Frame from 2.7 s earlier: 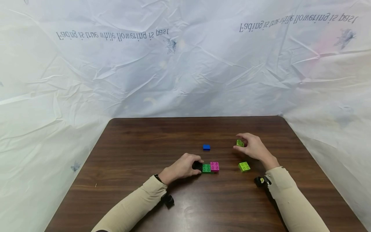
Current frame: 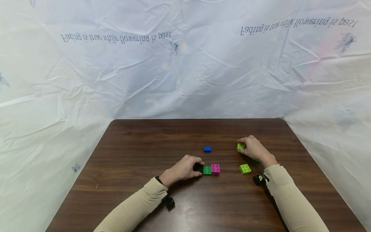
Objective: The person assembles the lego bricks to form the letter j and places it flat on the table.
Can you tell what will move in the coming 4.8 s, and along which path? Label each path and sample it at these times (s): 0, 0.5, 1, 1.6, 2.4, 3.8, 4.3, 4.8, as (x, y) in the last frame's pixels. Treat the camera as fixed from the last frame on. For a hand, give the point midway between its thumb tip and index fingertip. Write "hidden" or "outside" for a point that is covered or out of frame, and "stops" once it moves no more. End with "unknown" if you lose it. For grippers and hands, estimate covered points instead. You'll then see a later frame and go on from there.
lime green square lego brick: (241, 146) (241, 146) (241, 147) (242, 146) (240, 146) (229, 146) (226, 147) (224, 148)
right hand: (240, 148) (240, 148) (240, 148) (241, 147) (239, 146) (227, 147) (225, 147) (223, 148)

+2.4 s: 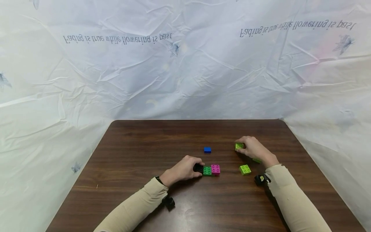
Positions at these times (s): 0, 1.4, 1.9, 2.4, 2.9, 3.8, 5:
lime green square lego brick: (239, 146) (228, 147) (226, 148) (224, 149) (221, 149) (217, 152) (215, 162)
right hand: (239, 147) (227, 147) (224, 148) (223, 149) (220, 150) (216, 153) (213, 164)

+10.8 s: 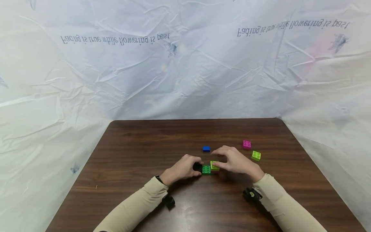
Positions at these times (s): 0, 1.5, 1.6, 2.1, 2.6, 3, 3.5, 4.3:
right hand: (213, 161) (230, 143) (231, 142) (235, 141) (238, 141) (240, 142) (242, 143) (245, 144)

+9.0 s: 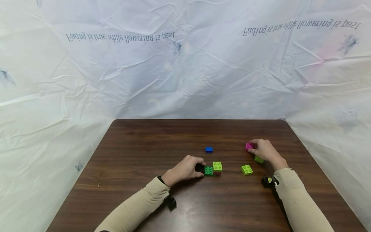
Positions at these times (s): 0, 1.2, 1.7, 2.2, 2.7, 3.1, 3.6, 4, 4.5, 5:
pink square lego brick: (250, 147) (247, 145) (243, 144) (241, 144) (237, 145) (233, 145) (230, 147) (228, 147) (226, 149) (224, 151)
right hand: (251, 147) (249, 147) (245, 146) (242, 146) (238, 147) (235, 148) (231, 149) (229, 150) (227, 152) (225, 154)

